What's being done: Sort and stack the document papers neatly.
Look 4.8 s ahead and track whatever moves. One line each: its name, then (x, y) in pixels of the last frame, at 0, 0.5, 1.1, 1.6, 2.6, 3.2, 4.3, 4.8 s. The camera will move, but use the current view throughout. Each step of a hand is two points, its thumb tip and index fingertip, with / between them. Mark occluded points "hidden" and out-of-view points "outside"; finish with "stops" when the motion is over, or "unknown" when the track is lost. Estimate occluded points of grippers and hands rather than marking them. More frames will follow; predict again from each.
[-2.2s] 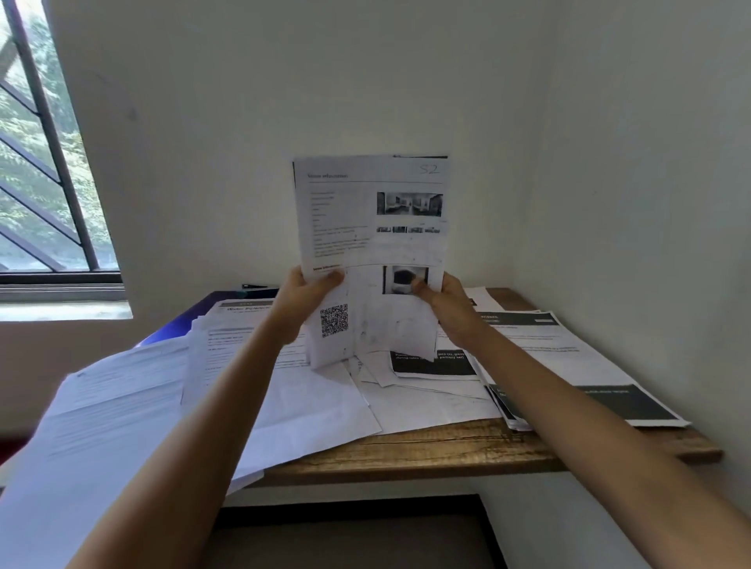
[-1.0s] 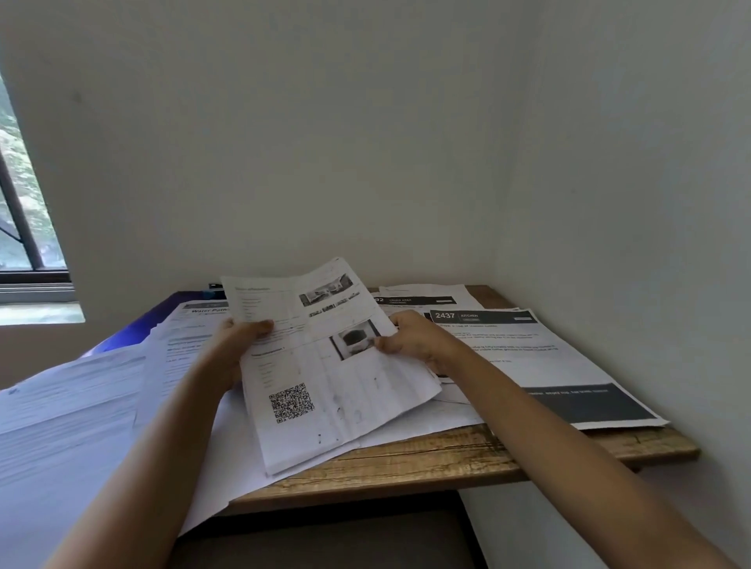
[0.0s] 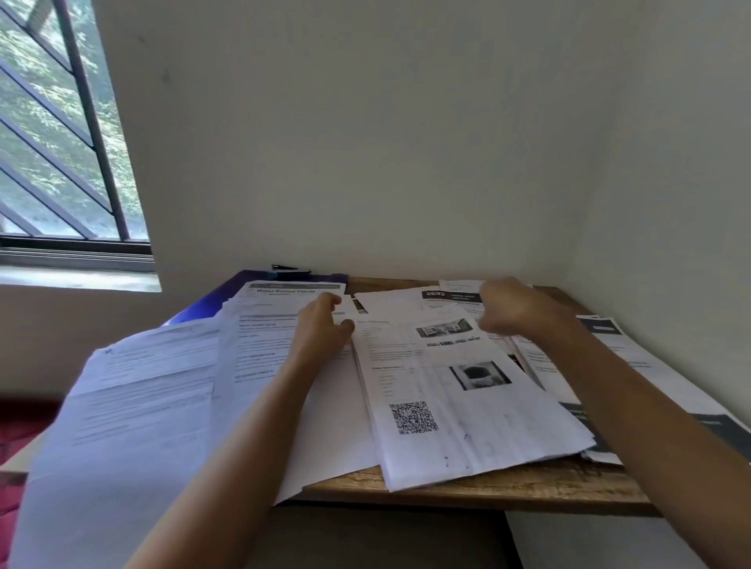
plain text sheets with thin gray header: (317, 411) (317, 411) (317, 411) (267, 365) (267, 382) (253, 330) (255, 352) (252, 346)
Water Potted Plants sheet: (287, 293) (287, 293) (287, 293) (287, 293) (287, 293) hidden (309, 283) (295, 251)
left hand: (349, 319)/(336, 295) (290, 301)/(286, 290) (290, 309)/(286, 309) (272, 297)/(252, 291) (247, 315)/(228, 305) (195, 279)/(212, 303) (215, 323)/(214, 309) (220, 316)/(215, 303)
right hand: (488, 319)/(493, 321) (354, 287)/(354, 296) (324, 309)/(336, 297) (337, 317)/(339, 294) (324, 317)/(341, 290) (337, 266)/(343, 257) (332, 287)/(341, 291) (328, 273)/(335, 267)

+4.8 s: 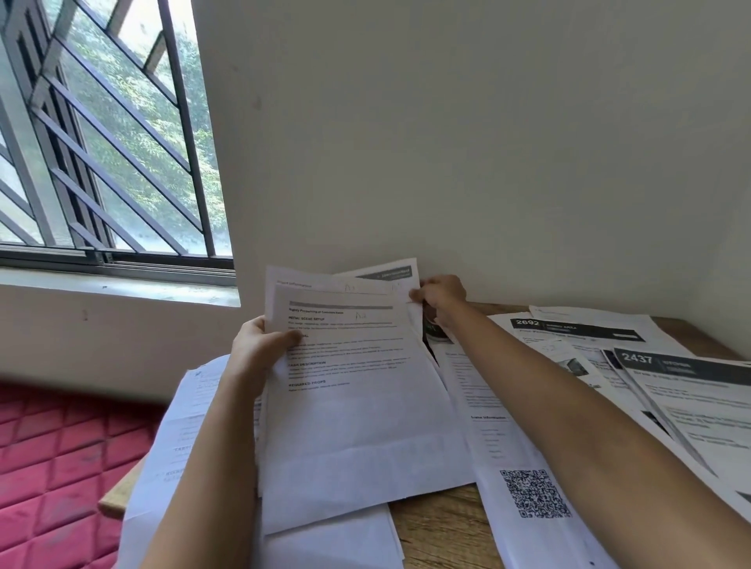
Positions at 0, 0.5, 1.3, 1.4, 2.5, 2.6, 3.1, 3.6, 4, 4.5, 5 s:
plain text sheets with thin gray header: (352, 393) (375, 374) hidden hidden outside outside stops
Water Potted Plants sheet: (385, 277) (422, 229) (469, 240) (463, 268) hidden hidden hidden hidden hidden hidden hidden
dark-banded sheet numbered 2641: (437, 340) (437, 340) (437, 340) (437, 340) (437, 340) (437, 340) (455, 313) (471, 290) (444, 297) (446, 306) (447, 273)
sheet with QR code and one photo: hidden hidden hidden hidden hidden hidden hidden hidden (471, 314) (475, 320) (492, 273)
left hand: (302, 342)/(297, 327) (298, 305)/(297, 298) (279, 211)/(273, 203) (275, 229)/(278, 226) (278, 361)/(231, 336) (295, 350)/(255, 331) (397, 289)/(397, 307) (466, 297)/(466, 307) (471, 289)/(443, 319) (467, 330)/(434, 324) (454, 239)/(444, 234)
right hand: (408, 296)/(415, 289) (491, 210)/(491, 209) (451, 198)/(441, 192) (436, 221)/(425, 217) (412, 356)/(437, 347) (419, 352)/(437, 343) (439, 322)/(446, 326) (449, 304)/(451, 305) (499, 323)/(487, 315) (518, 329)/(507, 312) (529, 320)/(522, 301)

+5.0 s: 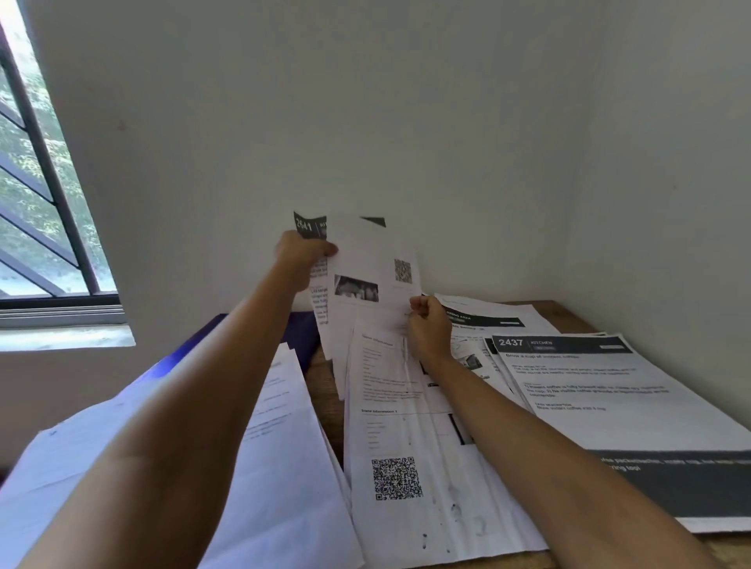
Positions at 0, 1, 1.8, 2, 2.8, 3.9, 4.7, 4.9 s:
dark-banded sheet numbered 2641: (319, 287) (232, 259) (274, 410) (258, 447) (266, 445) (220, 462) outside outside
sheet with QR code and one photo: (371, 282) (325, 237) (412, 312) (401, 355) (435, 423) (439, 401) (449, 399) (466, 387)
left hand: (337, 252)/(326, 248) (239, 215)/(232, 214) (234, 315)/(241, 318) (237, 344)/(247, 338) (261, 357)/(265, 346) (216, 343)/(220, 335) (142, 410)/(136, 398) (156, 360)/(106, 341)
right hand: (417, 320)/(410, 303) (395, 294)/(402, 281) (477, 280)/(473, 281) (457, 289)/(447, 286) (383, 317)/(387, 301) (457, 308)/(465, 321) (469, 316)/(469, 326) (485, 310)/(480, 314)

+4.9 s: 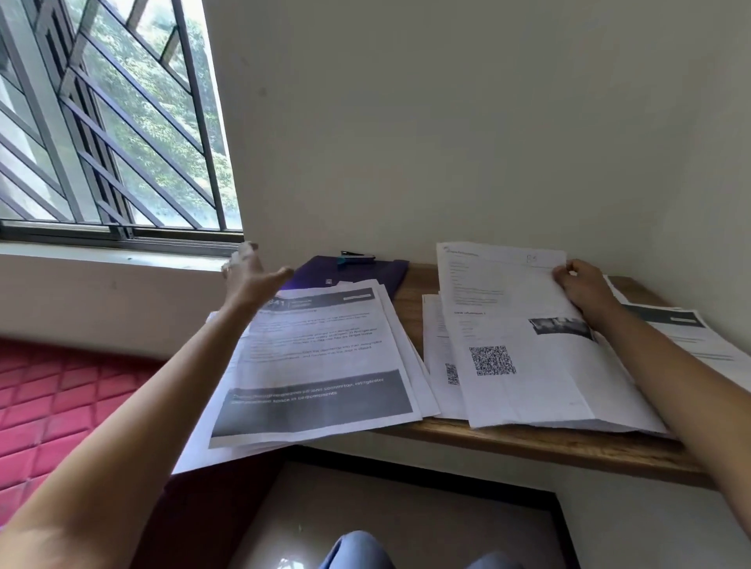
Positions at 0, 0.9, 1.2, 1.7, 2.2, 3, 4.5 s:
sheet with QR code and one photo: (528, 331) (607, 362) (532, 346) (444, 368) (465, 359) (512, 353) (382, 374)
text sheets with pen scribbles: (271, 399) (271, 399) (271, 399) (271, 399) (271, 399) (271, 399) (192, 329)
left hand: (293, 271)/(259, 253) (531, 349)/(528, 339) (469, 333)/(470, 322) (386, 351)/(395, 332) (412, 341)/(411, 324) (460, 348)/(450, 333) (193, 308)/(190, 300)
right hand: (557, 268)/(551, 272) (639, 301)/(635, 311) (590, 331)/(603, 334) (509, 368)/(527, 343) (537, 366)/(558, 338) (587, 367)/(598, 353) (436, 362)/(438, 345)

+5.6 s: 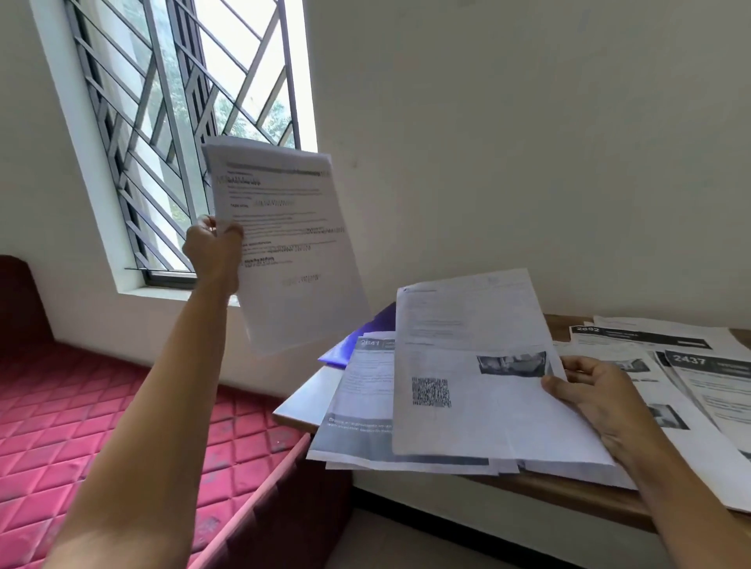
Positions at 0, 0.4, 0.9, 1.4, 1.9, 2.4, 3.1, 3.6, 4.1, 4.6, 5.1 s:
sheet with QR code and one photo: (479, 370) (524, 332) (566, 290) (540, 308) hidden hidden hidden hidden hidden hidden hidden
text sheets with pen scribbles: (285, 246) (371, 306) (378, 299) (456, 321) (486, 342) (506, 343) (525, 380) (546, 415) (544, 419) (528, 427) (469, 353)
left hand: (235, 227)/(230, 221) (328, 290)/(328, 284) (327, 288)/(328, 280) (395, 301)/(397, 291) (419, 305)/(415, 308) (447, 300)/(457, 303) (459, 311)/(470, 311) (480, 281)/(481, 275) (468, 292)/(475, 298) (466, 299)/(472, 305) (388, 271)/(397, 272)
right hand: (538, 377)/(546, 359) (583, 354)/(585, 339) (623, 307)/(632, 293) (550, 345)/(546, 327) (532, 322)/(523, 320) (546, 343)/(541, 327) (574, 372)/(559, 361) (577, 347)/(564, 334) (569, 333)/(565, 323) (560, 318)/(552, 308) (523, 345)/(505, 335)

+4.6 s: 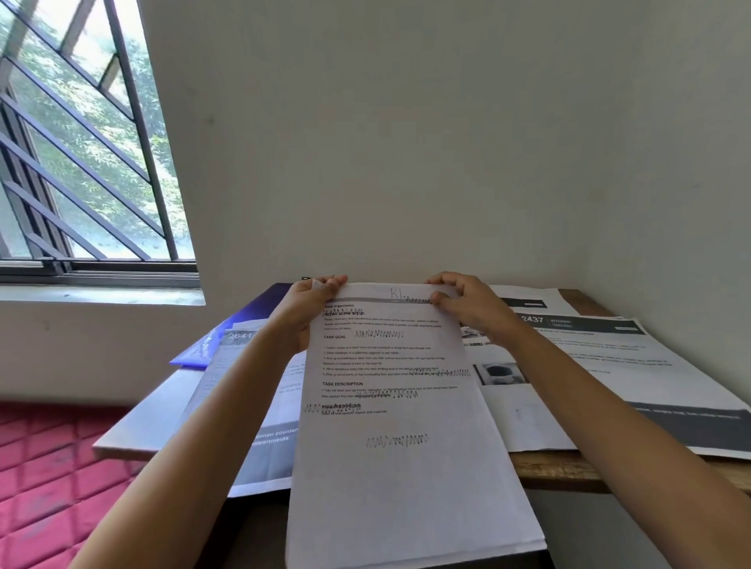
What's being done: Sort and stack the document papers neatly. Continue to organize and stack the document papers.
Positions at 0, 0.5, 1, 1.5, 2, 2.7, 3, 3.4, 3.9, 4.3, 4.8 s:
text sheets with pen scribbles: (399, 411) (341, 339) (303, 329) (305, 336) stops
paper bundle topped by sheet 2692: (522, 302) (522, 302) (522, 302) (522, 302) (522, 302) (522, 302) (498, 290) (512, 280) (497, 244) (472, 189) (463, 176)
left hand: (341, 278)/(347, 285) (253, 250)/(264, 251) (267, 312)/(248, 306) (331, 282)/(319, 272) (413, 310)/(408, 315) (437, 313)/(426, 314) (464, 316)/(445, 321) (482, 318)/(471, 313) (461, 247)/(454, 242) (432, 191)/(425, 185) (406, 193)/(400, 187)
right hand: (431, 292)/(424, 283) (399, 323)/(381, 314) (361, 317)/(361, 315) (479, 289)/(475, 292) (481, 310)/(483, 317) (497, 329)/(487, 326) (530, 303)/(532, 300) (534, 305)/(535, 302) (516, 286)/(522, 285) (529, 268)/(539, 269) (570, 237)/(531, 252)

